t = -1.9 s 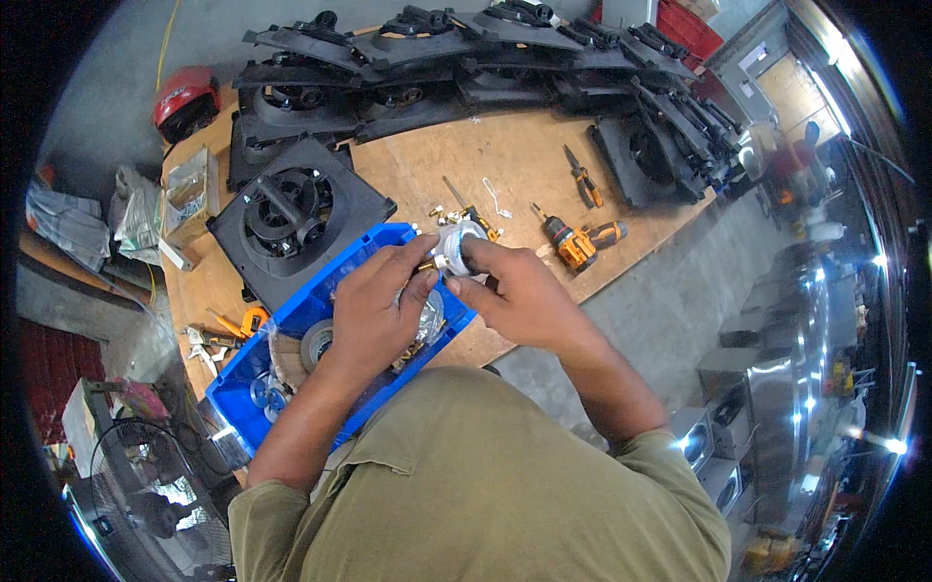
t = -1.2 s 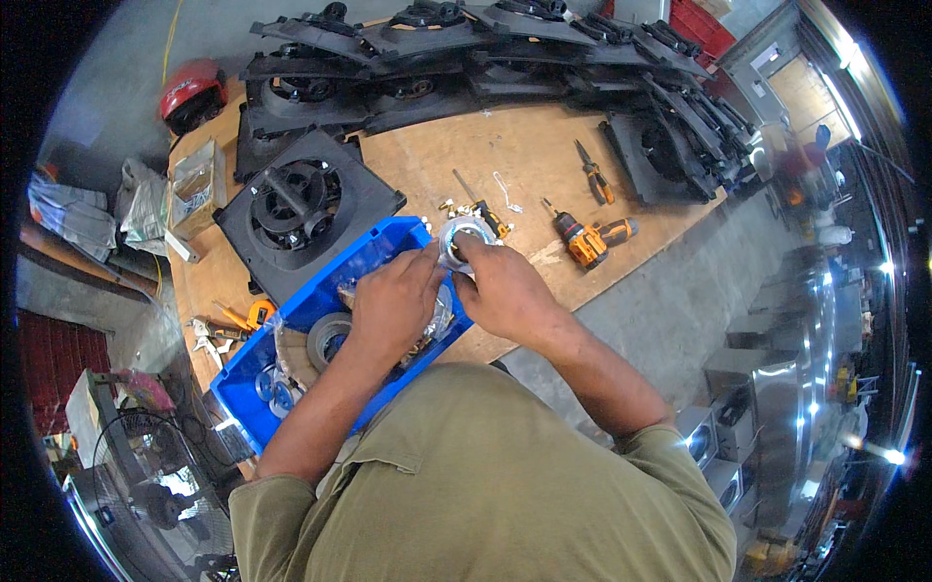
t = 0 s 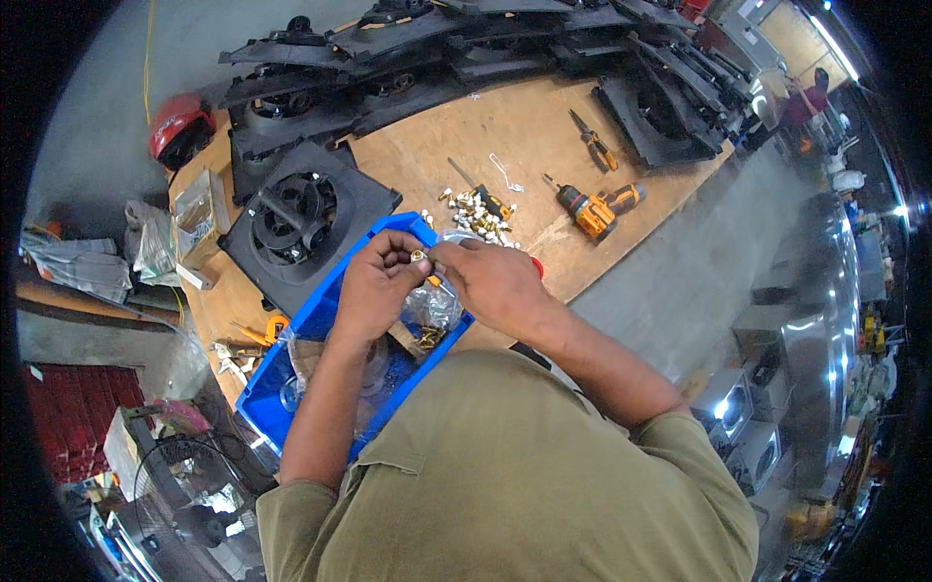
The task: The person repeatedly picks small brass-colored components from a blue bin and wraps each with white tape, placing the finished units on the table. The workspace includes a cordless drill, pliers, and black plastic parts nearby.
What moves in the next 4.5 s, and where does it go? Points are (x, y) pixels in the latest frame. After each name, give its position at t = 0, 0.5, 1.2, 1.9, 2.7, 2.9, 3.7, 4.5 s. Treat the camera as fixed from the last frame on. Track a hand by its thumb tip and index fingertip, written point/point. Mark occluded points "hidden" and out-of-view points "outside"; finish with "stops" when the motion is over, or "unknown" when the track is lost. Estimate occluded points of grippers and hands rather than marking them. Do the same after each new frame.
white thread seal tape spool: (460, 244) (485, 212) (513, 178) (544, 196) (570, 212) (562, 217) hidden (562, 215)
small brass fitting: (418, 256) (422, 266) (486, 184) hidden hidden hidden hidden hidden
clear plastic bag: (431, 306) (431, 306) (431, 306) (431, 306) (412, 309) (417, 311) (350, 388) (389, 337)
left hand: (428, 260)/(424, 247) (436, 278)/(415, 267) (466, 188)/(455, 184) (431, 221)/(410, 214) (380, 317)/(372, 318) (388, 315)/(377, 313) (341, 392)/(332, 382) (426, 346)/(403, 339)
right hand: (446, 267)/(440, 256) (449, 273)/(437, 265) (521, 193)/(510, 188) (581, 226)/(575, 226) (571, 210)/(568, 210) (563, 213)/(560, 215) (554, 207)/(549, 209) (562, 213)/(558, 214)

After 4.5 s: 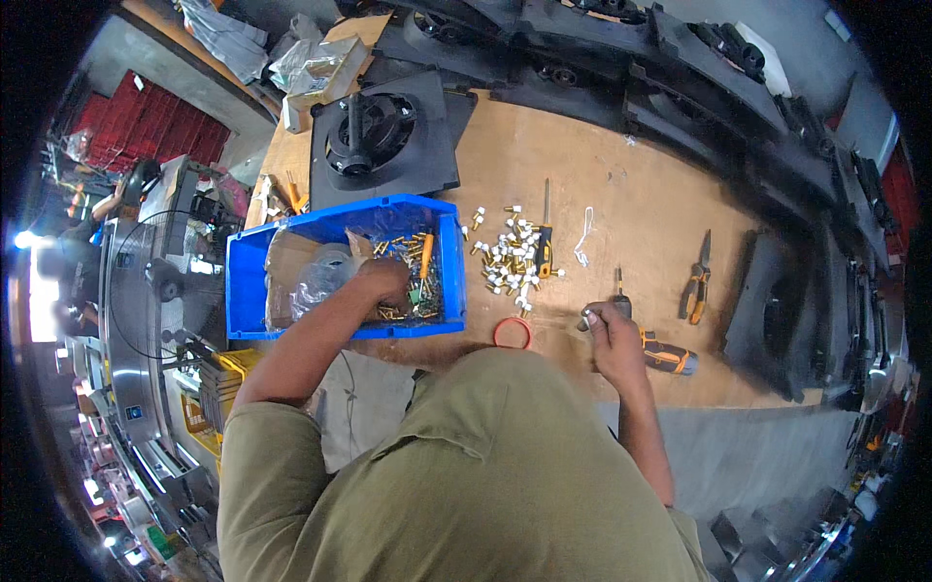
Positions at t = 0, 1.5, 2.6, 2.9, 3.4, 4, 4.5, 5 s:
white thread seal tape spool: (590, 317) (552, 248) (573, 238) (572, 237) (539, 293) (575, 312) (600, 277) (549, 300)
small brass fitting: hidden (527, 277) (547, 294) (554, 294) (527, 238) (541, 257) (564, 315) (528, 267)
left hand: (399, 307)/(391, 286) (526, 289)/(520, 279) (542, 291)/(540, 274) (545, 293)/(541, 281) (521, 234)/(510, 225) (546, 259)/(529, 213) (553, 325)/(557, 228) (526, 287)/(507, 214)
right hand: (591, 316)/(589, 313) (546, 289)/(541, 271) (572, 297)/(548, 263) (570, 297)/(556, 251) (540, 331)/(553, 257) (554, 362)/(582, 268) (643, 297)/(611, 192) (573, 335)/(566, 237)

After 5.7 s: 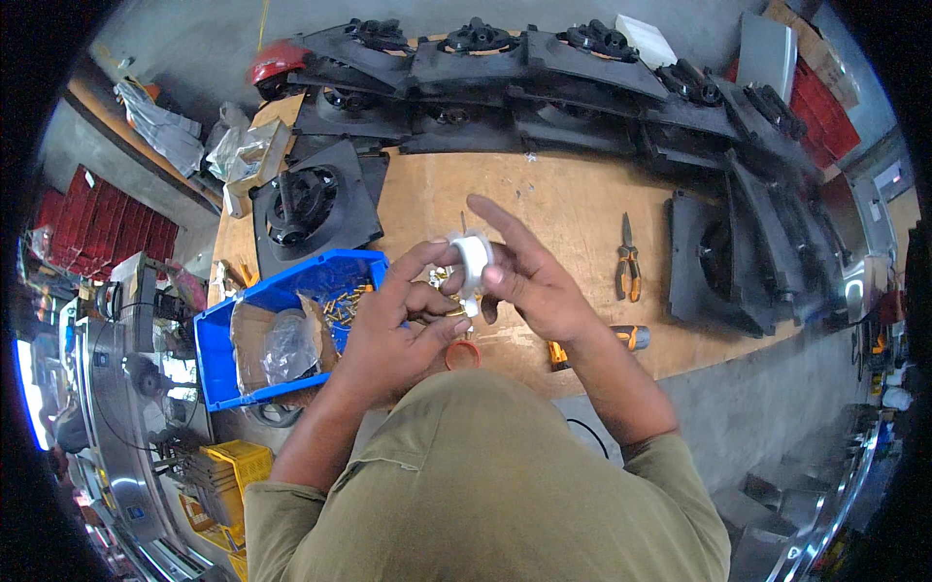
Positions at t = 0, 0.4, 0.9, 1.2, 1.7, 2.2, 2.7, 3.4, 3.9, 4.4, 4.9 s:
white thread seal tape spool: (472, 263) (467, 266) (484, 258) (483, 255) (532, 293) (546, 311) (530, 310) (403, 302) (341, 320) (330, 288) (315, 319)
small brass fitting: (463, 310) (443, 297) (453, 304) (445, 290) (438, 283) hidden hidden hidden hidden hidden hidden
small brass fitting: hidden hidden hidden hidden hidden hidden (356, 302) (387, 351) (314, 356) (314, 339) (294, 286)
left hand: (464, 328)/(433, 244) (431, 306)/(426, 271) (461, 316)/(452, 284) (445, 297)/(438, 278) (443, 292)/(437, 273) (351, 347)/(349, 340) (361, 312)/(358, 302) (376, 351)/(394, 343) (311, 364)/(331, 354) (313, 353)/(317, 331) (291, 293)/(292, 282)
right hand: (486, 273)/(474, 203) (461, 308)/(451, 287) (470, 309)/(470, 294) (467, 304)/(466, 292) (522, 310)/(523, 307) (538, 330)/(537, 329) (517, 327)/(517, 321) (393, 356)/(379, 337) (333, 378)/(316, 352) (343, 343)/(299, 295) (324, 362)/(312, 287)

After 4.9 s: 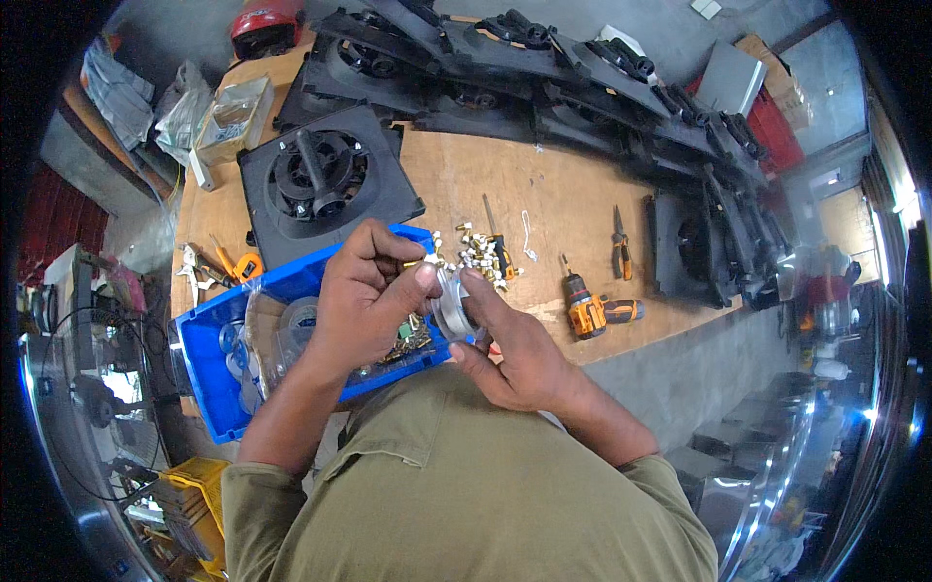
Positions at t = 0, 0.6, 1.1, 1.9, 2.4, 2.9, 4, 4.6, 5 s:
white thread seal tape spool: (453, 303) (495, 314) (492, 259) (466, 308) (499, 263) (460, 274) (487, 253) (492, 255) (513, 278)
small brass fitting: (424, 263) (412, 308) (473, 325) (435, 260) (469, 315) (447, 293) (451, 276) (450, 261) (481, 212)
left hand: (427, 272)/(412, 258) (451, 301)/(442, 289) (474, 338)/(455, 317) (440, 270)/(419, 261) (468, 328)/(450, 313) (440, 302)/(424, 290) (452, 295)/(452, 256) (452, 270)/(451, 257) (478, 219)/(481, 205)
right hand: (457, 352)/(460, 264) (498, 369)/(523, 231) (567, 264)/(522, 176) (512, 351)/(482, 247) (576, 249)/(533, 180) (468, 302)/(454, 240) (469, 292)/(465, 272) (470, 281)/(468, 269) (503, 307)/(500, 295)

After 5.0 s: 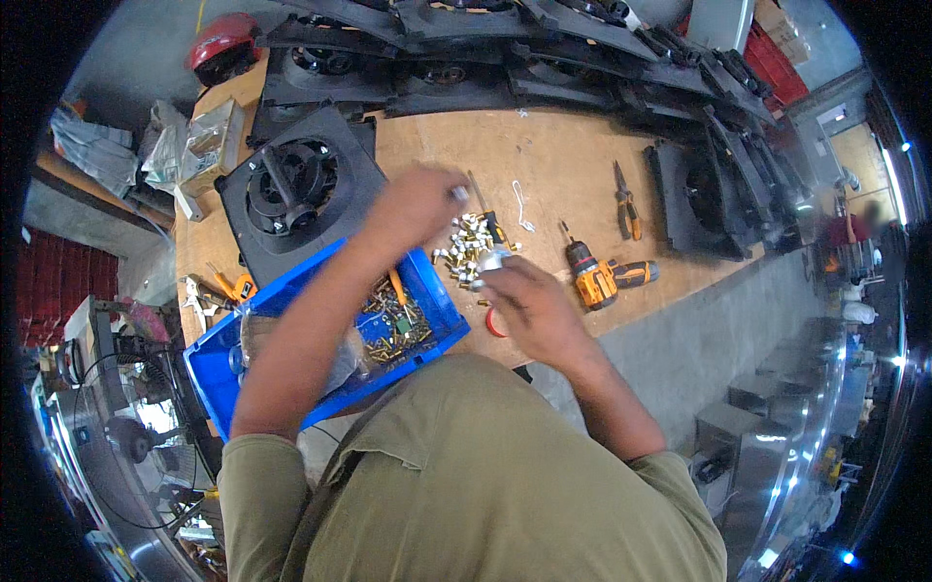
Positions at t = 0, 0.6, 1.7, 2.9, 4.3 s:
white thread seal tape spool: (494, 263) (520, 290) (463, 275) (459, 274) (445, 254)
left hand: (456, 202)/(459, 186) (396, 345)/(383, 330) (450, 321)/(440, 295) (447, 316)/(444, 282) (443, 299)/(416, 295)
right hand: (487, 296)/(482, 283) (513, 308)/(509, 299) (454, 315)/(443, 295) (451, 335)/(436, 289) (454, 257)/(451, 199)

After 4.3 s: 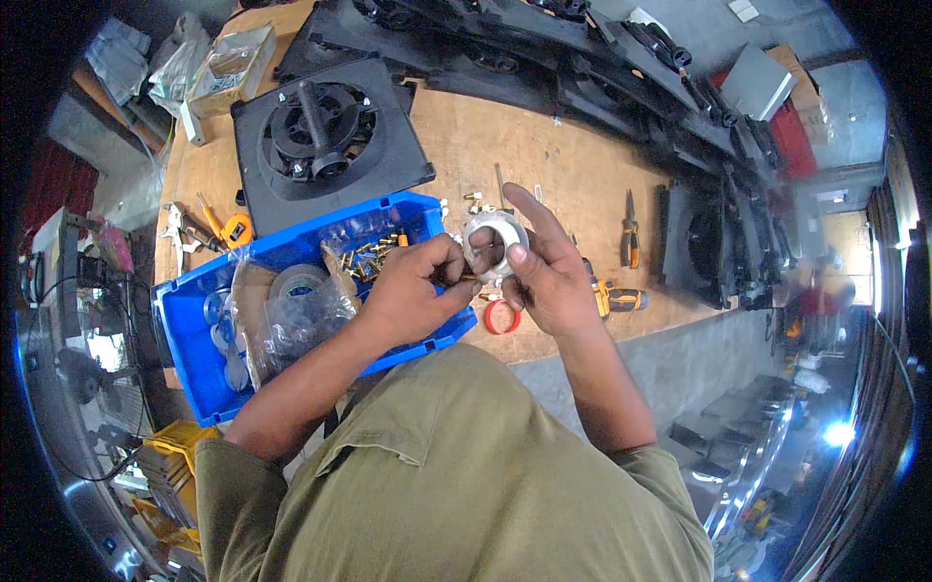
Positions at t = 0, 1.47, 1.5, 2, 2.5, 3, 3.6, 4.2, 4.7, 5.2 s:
white thread seal tape spool: (494, 244) (479, 246) (478, 247) (473, 265) (458, 260) (469, 280) (495, 262) (478, 237) (454, 272) (483, 231)
small brass fitting: (473, 287) (459, 278) (459, 278) (456, 271) (444, 242) (452, 253) (456, 273) (466, 273) (436, 230) (465, 269)
left hand: (470, 287)/(445, 278) (457, 282)/(434, 272) (457, 283)/(434, 273) (447, 264)/(428, 259) (432, 239)/(417, 236) (451, 255)/(436, 253) (459, 275)/(444, 264) (460, 269)/(437, 260) (430, 230)/(405, 231) (457, 269)/(428, 268)
right hand: (509, 250)/(508, 190) (468, 286)/(460, 253) (467, 289)/(460, 255) (462, 289)/(459, 237) (457, 291)/(471, 233) (463, 300)/(476, 230) (507, 259)/(507, 206) (499, 226)/(491, 188) (446, 314)/(466, 226) (494, 236)/(502, 176)

